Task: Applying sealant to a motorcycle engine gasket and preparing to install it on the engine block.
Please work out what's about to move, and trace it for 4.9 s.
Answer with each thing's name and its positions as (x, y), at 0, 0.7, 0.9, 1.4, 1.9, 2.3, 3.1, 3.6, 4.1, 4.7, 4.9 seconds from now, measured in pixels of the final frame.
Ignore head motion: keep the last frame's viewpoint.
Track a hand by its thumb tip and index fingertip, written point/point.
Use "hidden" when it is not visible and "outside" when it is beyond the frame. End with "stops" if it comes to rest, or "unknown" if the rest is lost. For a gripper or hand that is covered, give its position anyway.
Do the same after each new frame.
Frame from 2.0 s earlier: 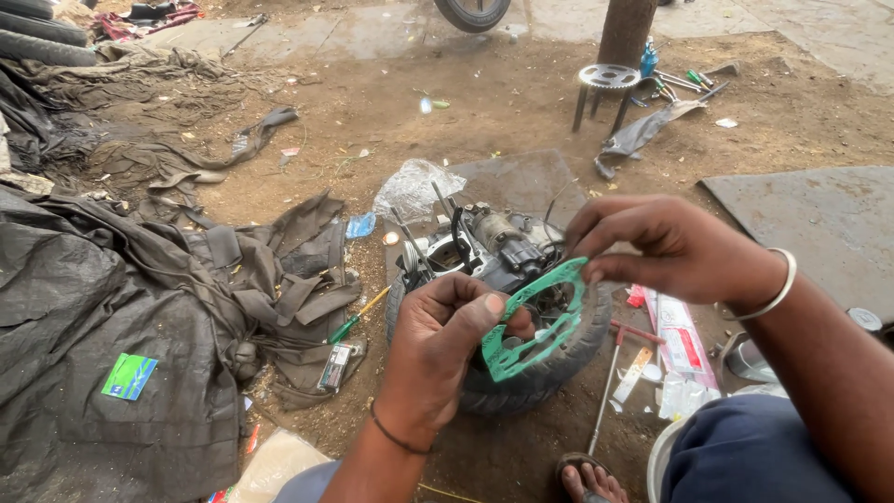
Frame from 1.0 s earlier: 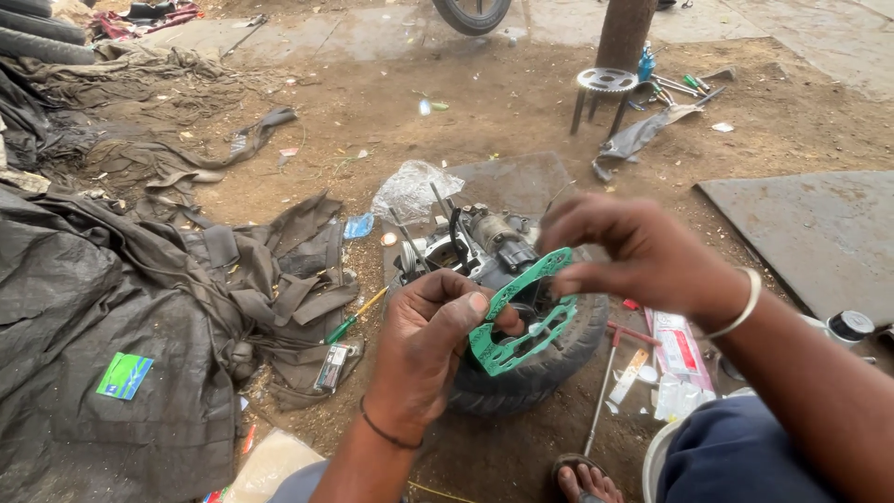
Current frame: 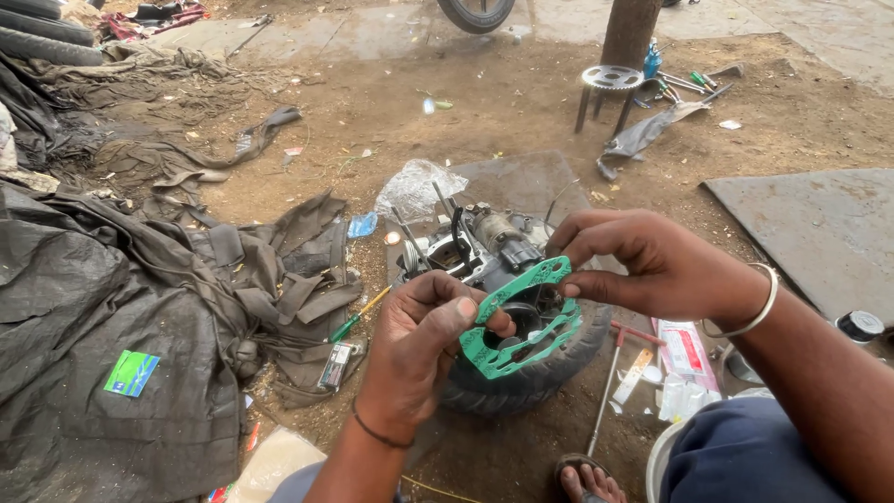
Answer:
green engine gasket: (522, 319) (529, 372) (528, 374) (530, 337) (543, 340) (542, 323) (521, 311) (525, 311) (516, 306) (519, 313) (511, 302)
left hand: (463, 303)/(474, 304) (528, 308)/(508, 329) (520, 307)/(502, 320) (501, 297)/(491, 314) (518, 293)/(507, 312) (508, 289)/(497, 308) (473, 273)/(475, 292) (474, 270)/(479, 292) (463, 266)/(470, 286) (466, 267)/(474, 285) (452, 262)/(461, 279)
right hand: (568, 300)/(563, 293) (545, 357)/(540, 333) (542, 352)/(534, 328) (581, 316)/(572, 307) (552, 341)/(544, 318) (594, 310)/(579, 300) (609, 273)/(608, 270) (578, 279)/(569, 278) (596, 229)/(597, 242) (578, 284)/(570, 279) (617, 253)/(610, 251)

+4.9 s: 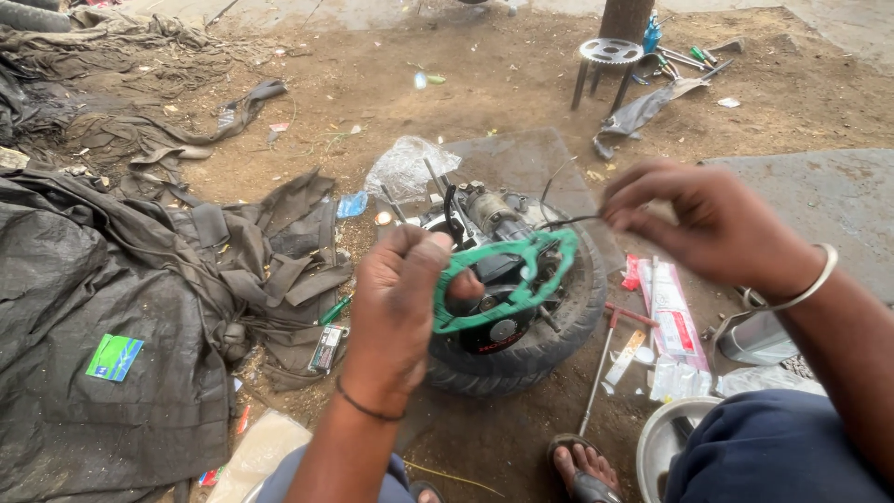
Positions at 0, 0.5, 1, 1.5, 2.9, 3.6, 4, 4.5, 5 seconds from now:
green engine gasket: (504, 281) (512, 285) (508, 279) (499, 276) (508, 344) (520, 357) (528, 349) (519, 335) (504, 334)
left hand: (443, 240)/(452, 258) (448, 240)/(459, 256) (438, 235)/(452, 246) (427, 235)/(440, 248) (511, 303)/(518, 311) (518, 324)/(532, 331) (519, 316)/(534, 322) (506, 303)/(518, 310) (496, 292)/(511, 302)
right hand: (615, 230)/(607, 229) (581, 249)/(573, 249) (577, 247)/(565, 236) (612, 190)/(611, 196) (534, 322)/(532, 300) (575, 317)/(560, 304) (567, 353)/(530, 306) (548, 346)/(522, 325) (591, 270)/(588, 263)

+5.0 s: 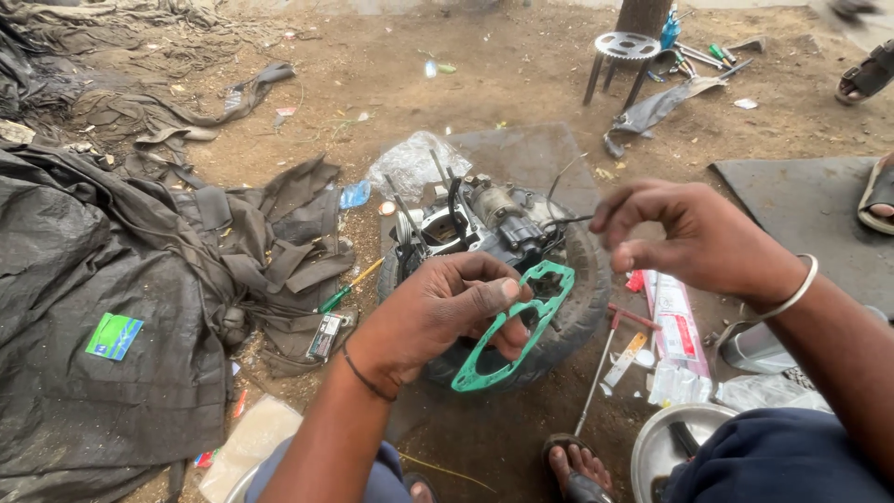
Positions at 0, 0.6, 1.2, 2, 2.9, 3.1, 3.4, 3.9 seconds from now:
green engine gasket: (515, 327) (516, 337) (515, 323) (520, 309) (520, 306) (515, 316) (516, 309) (507, 296)
left hand: (510, 285)/(523, 296) (504, 294)/(518, 304) (494, 284)/(517, 290) (495, 275)/(513, 278) (485, 288)/(502, 313) (512, 271)/(511, 320) (495, 249)/(518, 283) (472, 237)/(499, 270)
right hand: (606, 267)/(603, 260) (605, 269)/(602, 262) (570, 294)/(562, 287) (575, 266)/(563, 263) (552, 274)/(540, 270) (533, 292)/(520, 278) (540, 273)/(534, 265) (583, 227)/(583, 226)

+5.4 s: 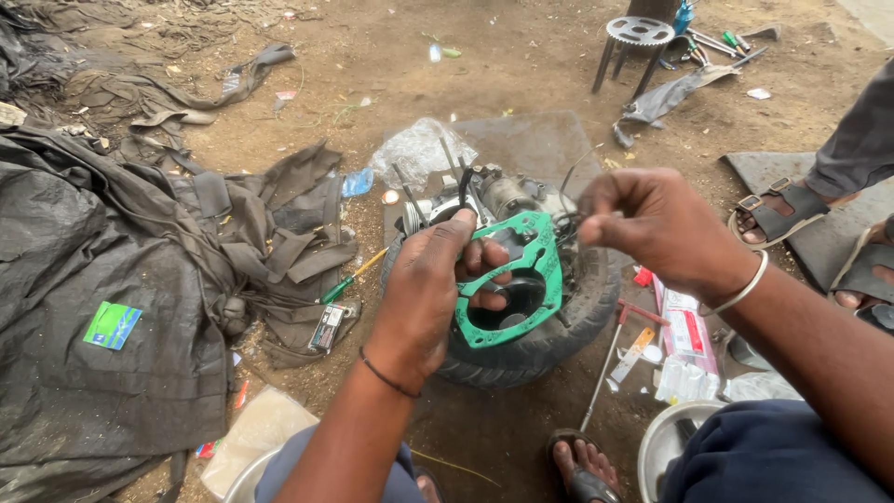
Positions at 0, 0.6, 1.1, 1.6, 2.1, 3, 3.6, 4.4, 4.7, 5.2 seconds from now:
green engine gasket: (510, 279) (538, 279) (538, 274) (533, 290) (532, 283) (525, 267) (535, 284) (510, 304) (512, 294) (521, 303)
left hand: (462, 214)/(476, 257) (481, 218)/(499, 261) (477, 216)/(492, 258) (483, 214)/(502, 261) (474, 214)/(491, 257) (452, 205)/(471, 245) (469, 212)/(491, 245) (504, 240)/(496, 266) (499, 230)/(493, 259) (500, 228)/(496, 254)
right hand: (572, 236)/(580, 241) (551, 250)/(561, 252) (588, 214)/(584, 221) (550, 258)/(527, 247) (597, 264)/(592, 268) (596, 243)/(587, 252) (552, 248)/(554, 250) (546, 282)/(541, 269) (565, 257)/(581, 244) (530, 280)/(552, 271)

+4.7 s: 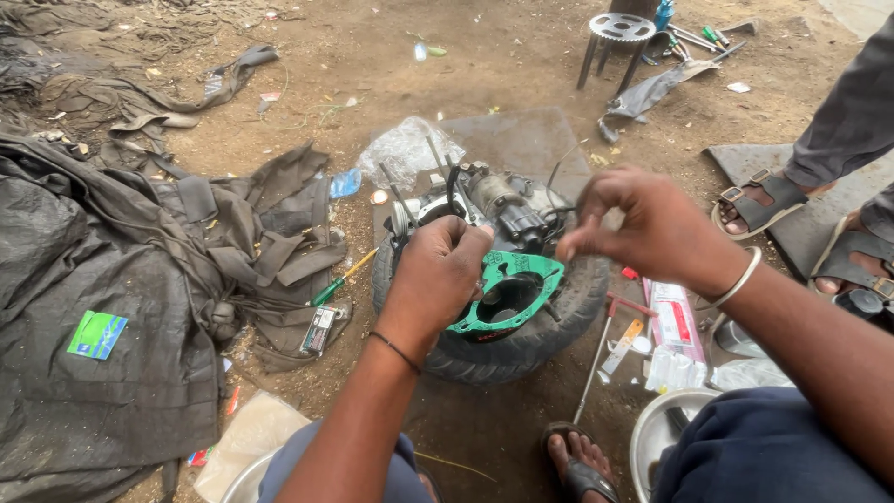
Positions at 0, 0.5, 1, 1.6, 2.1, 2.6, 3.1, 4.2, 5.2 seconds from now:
green engine gasket: (504, 292) (514, 300) (513, 290) (505, 277) (509, 287) (505, 284) (500, 280) (506, 274) (552, 233)
left hand: (489, 227)/(484, 257) (490, 226)/(487, 251) (478, 214)/(481, 240) (452, 204)/(464, 228) (490, 218)/(493, 243) (487, 218)/(487, 240) (477, 208)/(477, 234) (465, 213)/(471, 227) (424, 205)/(413, 219)
right hand: (556, 253)/(571, 240) (521, 277)/(543, 268) (550, 264)/(570, 266) (553, 269)/(556, 269) (521, 276)/(520, 267) (545, 278)/(547, 271) (577, 261)/(560, 236) (529, 257)/(500, 201) (580, 213)/(561, 177)

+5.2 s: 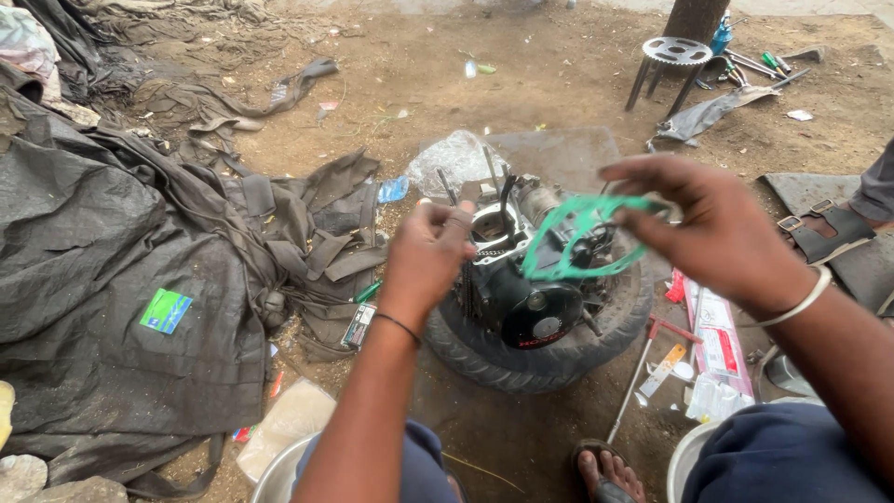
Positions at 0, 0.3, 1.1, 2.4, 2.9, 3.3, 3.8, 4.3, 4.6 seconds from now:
green engine gasket: (591, 238) (593, 228) (509, 270) (495, 220) (508, 210) (510, 214) (487, 205) (500, 160) (465, 176)
left hand: (470, 206)/(458, 220) (467, 244)/(467, 240) (452, 263)/(503, 286) (514, 276)/(508, 247) (539, 288)/(527, 236) (528, 291)/(521, 232) (511, 274)/(503, 221) (420, 261)/(405, 248) (423, 266)/(414, 265)
right hand: (619, 219)/(603, 186) (642, 200)/(627, 191) (557, 230)/(546, 231) (522, 296)/(519, 245) (526, 314)/(507, 240) (511, 314)/(502, 247) (499, 309)/(498, 232) (521, 225)/(506, 168) (494, 219)/(470, 186)

